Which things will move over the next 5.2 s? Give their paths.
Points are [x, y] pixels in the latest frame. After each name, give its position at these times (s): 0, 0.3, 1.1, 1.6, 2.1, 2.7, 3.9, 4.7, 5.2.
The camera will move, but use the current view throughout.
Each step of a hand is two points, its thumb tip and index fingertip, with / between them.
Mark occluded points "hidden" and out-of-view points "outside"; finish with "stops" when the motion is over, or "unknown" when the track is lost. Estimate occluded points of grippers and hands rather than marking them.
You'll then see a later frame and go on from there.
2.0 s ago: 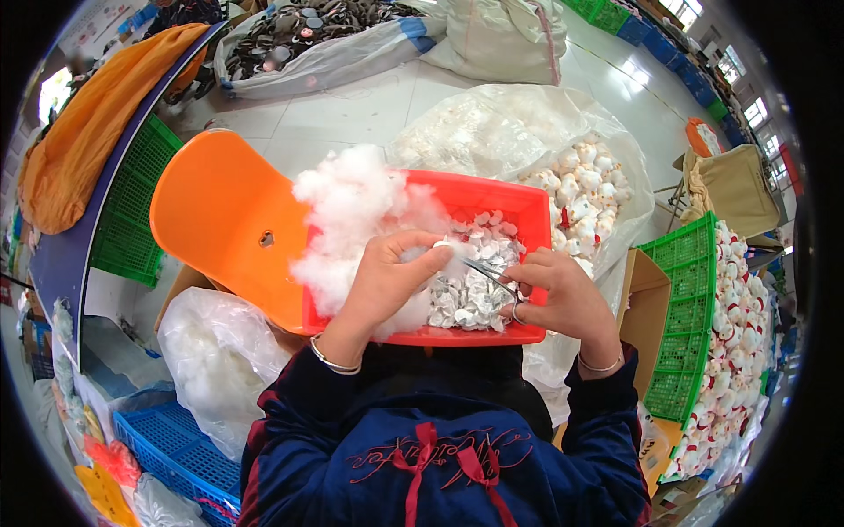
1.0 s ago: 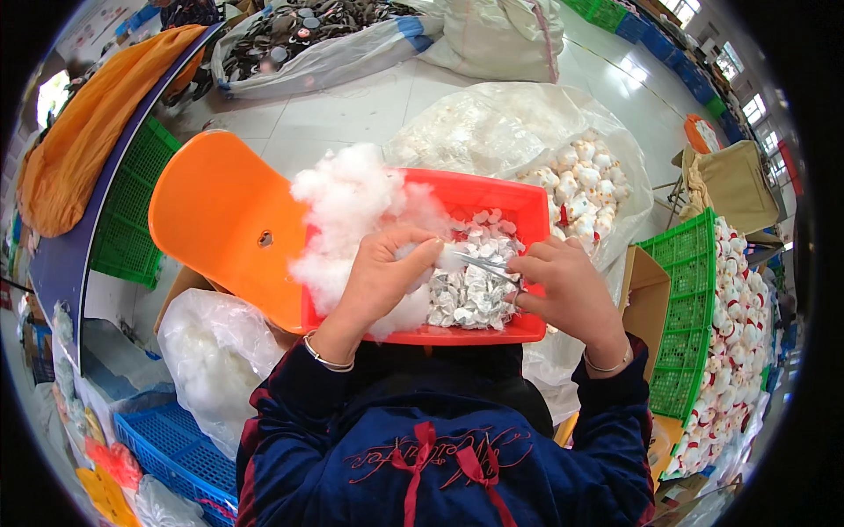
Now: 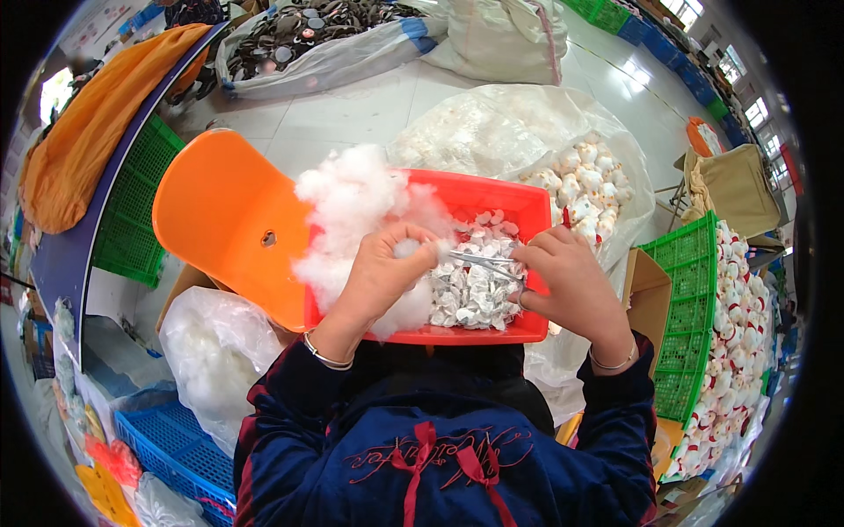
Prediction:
metal forceps: [485, 263] [465, 274] [492, 258] [493, 255] [484, 262] [487, 260] [479, 257] [496, 255] [488, 265]
small white fabric toy part: [434, 249] [428, 227] [440, 241] [436, 251] [438, 246] [436, 242] [420, 233] [422, 229] [443, 249]
left hand: [432, 247]/[434, 247] [420, 223]/[425, 216] [436, 244]/[441, 240] [437, 254]/[439, 247] [436, 248]/[440, 245] [427, 244]/[431, 239] [413, 229]/[417, 227] [410, 231]/[418, 230] [438, 250]/[443, 249]
right hand: [517, 298]/[516, 260] [495, 313]/[498, 266] [524, 293]/[525, 266] [528, 300]/[529, 252] [514, 296]/[513, 270] [517, 296]/[514, 265] [516, 296]/[514, 251] [518, 307]/[515, 276] [520, 300]/[514, 272]

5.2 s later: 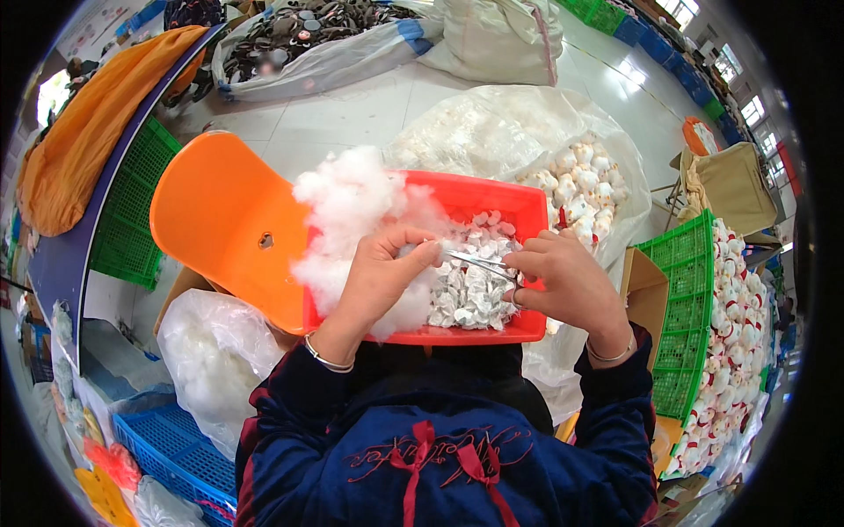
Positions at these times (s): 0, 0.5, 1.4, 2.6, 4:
metal forceps: [484, 263] [476, 256] [479, 258] [474, 262] [432, 239]
small white fabric toy part: [439, 248] [427, 245] [431, 241] [434, 247] [394, 203]
left hand: [434, 249]/[439, 248] [424, 247]/[428, 243] [421, 241]/[425, 241] [427, 245]/[433, 243] [399, 216]/[398, 204]
right hand: [516, 298]/[509, 270] [516, 294]/[512, 258] [512, 293]/[510, 263] [507, 290]/[505, 270] [450, 290]/[462, 270]

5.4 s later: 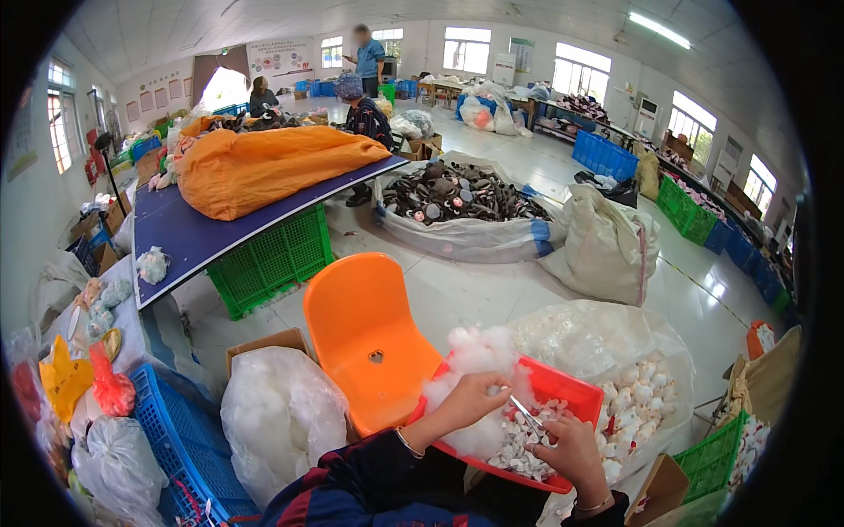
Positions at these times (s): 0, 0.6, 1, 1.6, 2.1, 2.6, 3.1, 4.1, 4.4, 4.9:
metal forceps: [529, 416] [535, 417] [557, 397] [585, 392] [553, 404] [546, 403] [531, 396] [527, 401] [516, 404] [531, 418]
small white fabric toy part: [506, 391] [505, 385] [534, 417] hidden hidden hidden hidden hidden hidden hidden
small white fabric toy part: hidden hidden hidden hidden [542, 418] [538, 416] [511, 376] [508, 374] [507, 369] [507, 381]
left hand: [507, 394]/[507, 389] [508, 390]/[510, 389] [529, 418]/[530, 416] [530, 418]/[535, 398] [532, 426]/[536, 424] [528, 423]/[531, 421] [504, 382]/[513, 376] [499, 378]/[508, 375] [506, 382]/[507, 380] [510, 384]/[508, 390]
right hand: [530, 448]/[547, 438] [530, 445]/[540, 435] [528, 421]/[536, 416] [554, 415]/[561, 409] [538, 426]/[546, 416] [534, 423]/[541, 411] [534, 434]/[553, 404] [535, 433]/[544, 408] [510, 440]/[519, 430] [527, 443]/[537, 425]

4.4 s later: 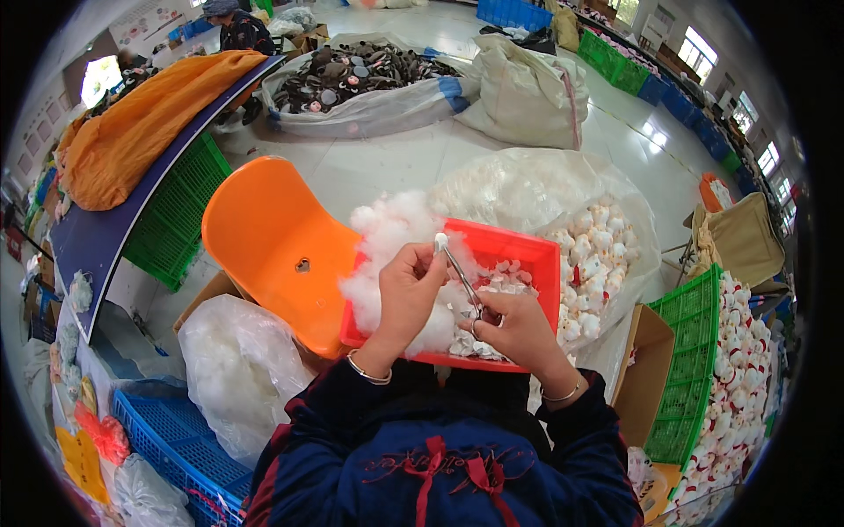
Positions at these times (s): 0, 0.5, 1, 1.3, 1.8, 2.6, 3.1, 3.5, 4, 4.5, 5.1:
metal forceps: [464, 281] [487, 292] [496, 283] [483, 282] [482, 280] [484, 285] [486, 287] [487, 287] [489, 291] [489, 300] [487, 307]
small white fabric toy part: [440, 241] [445, 255] [446, 259] [449, 260] [454, 260] [457, 263] [459, 264] [461, 265] [461, 268] [461, 280] [460, 288]
left hand: [443, 257]/[444, 254] [450, 258]/[450, 266] [450, 261]/[455, 264] [453, 263]/[463, 260] [444, 255]/[455, 260] [450, 259]/[455, 262] [456, 262]/[457, 266] [454, 264]/[456, 267] [458, 269]/[459, 272] [459, 279]/[457, 288] [459, 286]/[457, 297]
right hand: [469, 326]/[477, 310] [491, 322]/[497, 299] [506, 324]/[513, 296] [502, 325]/[507, 298] [500, 323]/[506, 288] [502, 321]/[507, 296] [502, 327]/[507, 304] [505, 327]/[511, 301] [507, 328]/[513, 307] [506, 333]/[509, 311] [504, 337]/[508, 314]

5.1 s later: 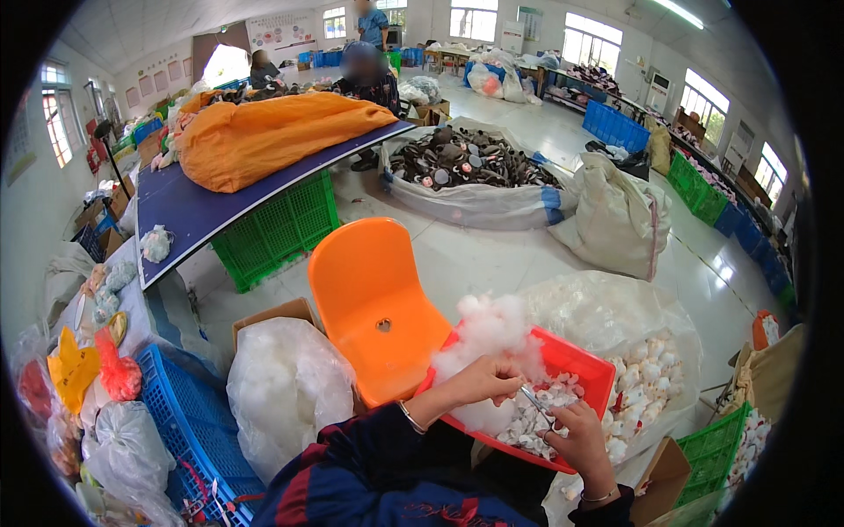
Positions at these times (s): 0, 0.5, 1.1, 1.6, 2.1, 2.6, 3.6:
metal forceps: [537, 406] [531, 407] [525, 398] [530, 402] [538, 409] [572, 390] [570, 393]
small white fabric toy part: [521, 383] [517, 367] [529, 356] [522, 359] [508, 348] [543, 397] hidden
left hand: [521, 381]/[516, 391] [516, 371]/[518, 366] [522, 370]/[524, 354] [521, 365]/[521, 363] [510, 354]/[514, 350] [538, 400]/[542, 397] [540, 415]/[550, 405]
right hand: [542, 434]/[552, 416] [523, 439]/[527, 428] [510, 426]/[509, 427] [518, 428]/[529, 420] [526, 437]/[537, 425] [541, 415]/[549, 406] [544, 413]/[552, 409]

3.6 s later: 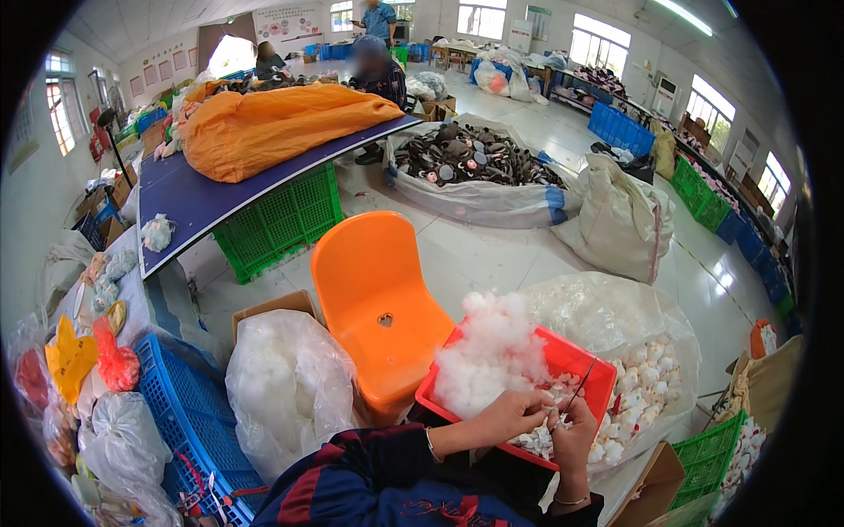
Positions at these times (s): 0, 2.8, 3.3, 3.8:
red plastic tub: [517, 393] [485, 392] [471, 393] [477, 397]
heap of white fiber stuffing: [489, 356] [451, 362] [443, 366] [453, 365]
pile of small white fabric pieces: [541, 427] [504, 394] [507, 403] [513, 415]
right hand: [549, 413]/[557, 409] [571, 400]/[581, 392] [554, 413]/[560, 399] [555, 414]/[562, 395]

